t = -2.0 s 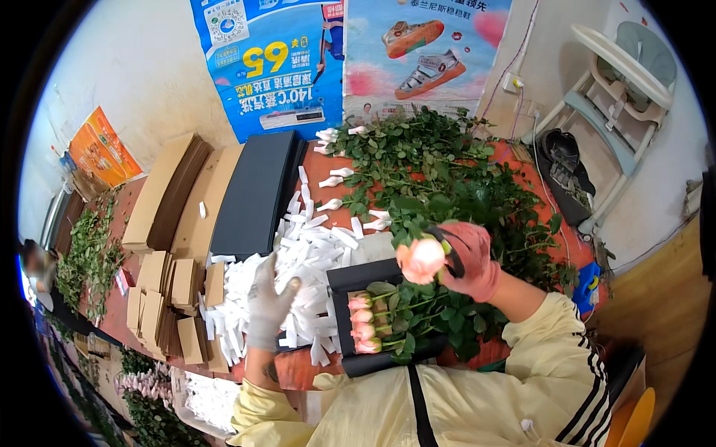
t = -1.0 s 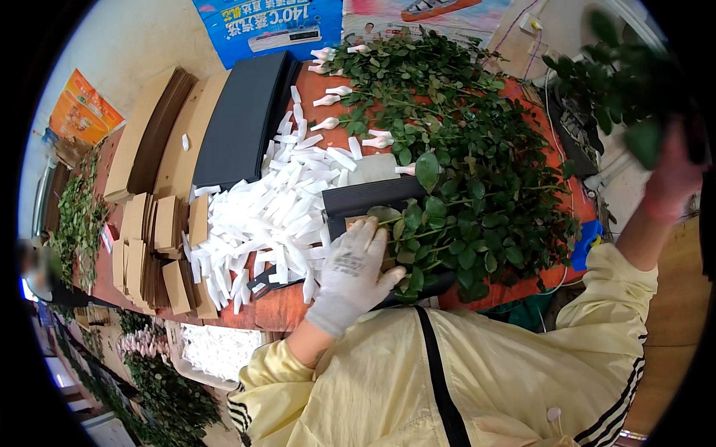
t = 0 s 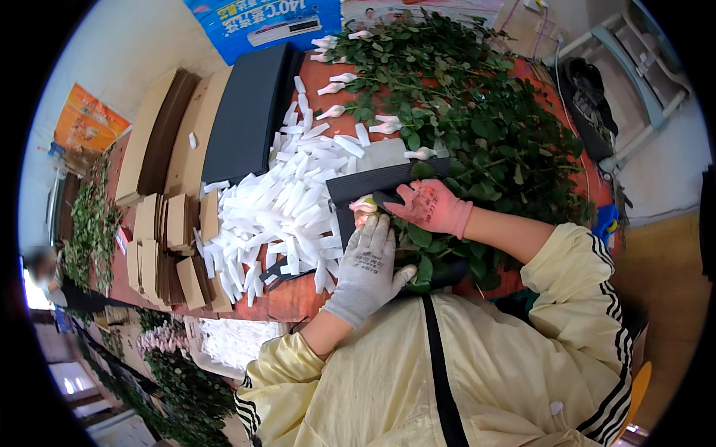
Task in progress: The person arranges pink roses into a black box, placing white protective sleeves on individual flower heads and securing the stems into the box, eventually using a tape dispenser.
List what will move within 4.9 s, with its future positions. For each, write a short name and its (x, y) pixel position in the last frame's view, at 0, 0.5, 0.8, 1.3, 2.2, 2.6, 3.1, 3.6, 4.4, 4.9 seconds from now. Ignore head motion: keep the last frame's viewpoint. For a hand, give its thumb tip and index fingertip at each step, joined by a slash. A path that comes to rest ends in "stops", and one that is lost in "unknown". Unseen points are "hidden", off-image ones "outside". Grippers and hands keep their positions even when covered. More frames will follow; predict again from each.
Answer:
small brown cardboard piece: (209, 216) (209, 216) (209, 216) (209, 216) (209, 216) (213, 209) (338, 228) (382, 236) (390, 254) (387, 252)
black corrugated bouquet wrapper: (369, 190) (369, 190) (369, 190) (369, 190) (369, 190) (369, 190) (369, 190) (369, 190) (390, 213) (401, 241)
left hand: (411, 268)/(387, 229) (386, 259)/(380, 229) (349, 243)/(352, 224) (376, 257)/(379, 249) (306, 266)/(298, 253) (226, 221)/(208, 222) (300, 257)/(306, 257) (380, 269)/(377, 243) (389, 271)/(391, 219) (387, 265)/(385, 216)
right hand: (408, 209)/(390, 201) (419, 216)/(404, 199) (434, 255)/(427, 230) (407, 275)/(405, 260) (454, 259)/(443, 230) (447, 268)/(437, 239) (419, 263)/(401, 244) (408, 237)/(409, 232) (411, 222)/(410, 217) (450, 298)/(433, 289)

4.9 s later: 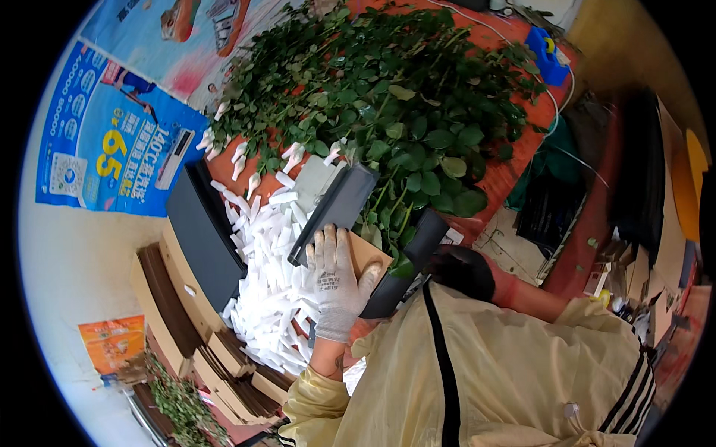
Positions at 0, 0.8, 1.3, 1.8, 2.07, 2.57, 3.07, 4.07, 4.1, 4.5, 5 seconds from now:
black corrugated bouquet wrapper: (375, 235) (359, 231) (354, 242) (359, 238) (357, 234) (357, 235) (355, 239) stops
black stapler: (312, 334) (312, 334) (312, 334) (312, 334) (312, 334) (337, 319) (368, 349) (296, 353) (297, 357) (361, 350) (329, 325)
left hand: (376, 265)/(339, 230) (341, 248)/(332, 234) (340, 247)/(334, 240) (337, 239)/(328, 238) (338, 232)/(330, 235) (334, 324)/(315, 309) (366, 357)/(348, 342) (291, 370)/(289, 345) (295, 375)/(293, 346) (365, 373)/(353, 326) (354, 351)/(311, 326)
right hand: (454, 244)/(435, 249) (453, 188)/(421, 188) (368, 228)/(343, 209) (353, 211)/(347, 198) (371, 244)/(362, 224) (351, 239)/(354, 223) (352, 241)/(352, 227) (351, 255)/(342, 231) (350, 254)/(337, 229) (349, 248)/(337, 225) (347, 244)/(334, 228)

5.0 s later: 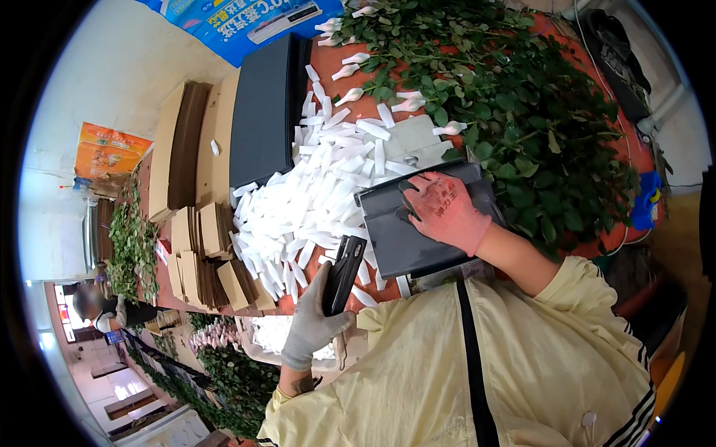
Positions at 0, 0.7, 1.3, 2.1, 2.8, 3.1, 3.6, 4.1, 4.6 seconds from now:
black corrugated bouquet wrapper: (423, 221) (421, 223) (439, 215) (434, 221) (433, 222) (432, 222) (429, 221) (432, 214) (397, 233)
black stapler: (342, 275) (362, 239) (320, 252) (529, 189) (508, 184) (495, 184) (495, 188) (526, 159) (275, 235)
left hand: (352, 314)/(324, 264) (355, 276)/(359, 246) (356, 282)/(352, 251) (443, 198)/(431, 193) (443, 199)/(428, 196) (444, 200)/(429, 197) (444, 199)/(429, 195) (454, 201)/(441, 171) (328, 227)/(273, 198)
right hand: (411, 218)/(411, 196) (407, 214)/(409, 193) (408, 315)/(397, 240) (554, 212)/(537, 176) (539, 194)/(522, 173) (529, 196)/(512, 180) (533, 193)/(527, 178) (569, 159)/(554, 139) (411, 225)/(394, 183)

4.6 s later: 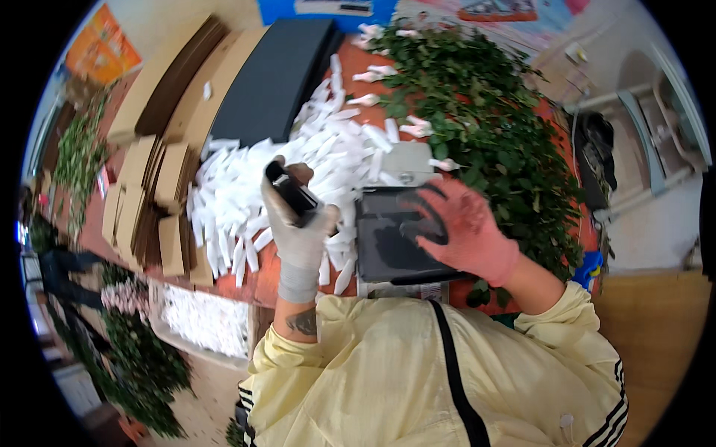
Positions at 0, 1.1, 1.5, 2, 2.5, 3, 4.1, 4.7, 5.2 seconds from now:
black corrugated bouquet wrapper: (405, 235) (415, 234) (412, 233) (413, 232) (410, 233) (415, 234) (395, 225) (420, 232) (426, 237)
black stapler: (293, 192) (330, 181) (317, 177) (318, 267) (320, 273) (280, 286) hidden (294, 255) (294, 255)
left hand: (340, 206)/(290, 155) (342, 192)/(319, 164) (328, 189)/(297, 158) (331, 285)/(303, 239) (324, 284)/(296, 252) (331, 296)/(338, 281) (381, 238)/(367, 218) (401, 256)/(397, 231) (424, 252)/(421, 219)
right hand: (419, 231)/(420, 187) (431, 214)/(433, 194) (429, 209)/(433, 192) (430, 204)/(432, 188) (420, 204)/(424, 190) (393, 223)/(405, 206) (575, 294)/(570, 298) (517, 248)/(508, 227) (434, 198)/(443, 177)

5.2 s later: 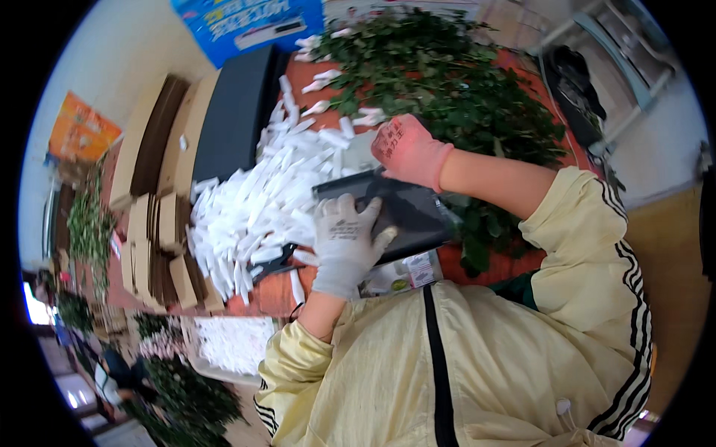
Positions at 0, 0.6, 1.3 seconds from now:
black corrugated bouquet wrapper: (386, 218) (427, 215) hidden
left hand: (388, 232)/(375, 202) (430, 176)/(419, 151) (588, 218)/(577, 226)
right hand: (385, 178)/(388, 155) (601, 224)/(599, 225) (591, 237)/(589, 236)

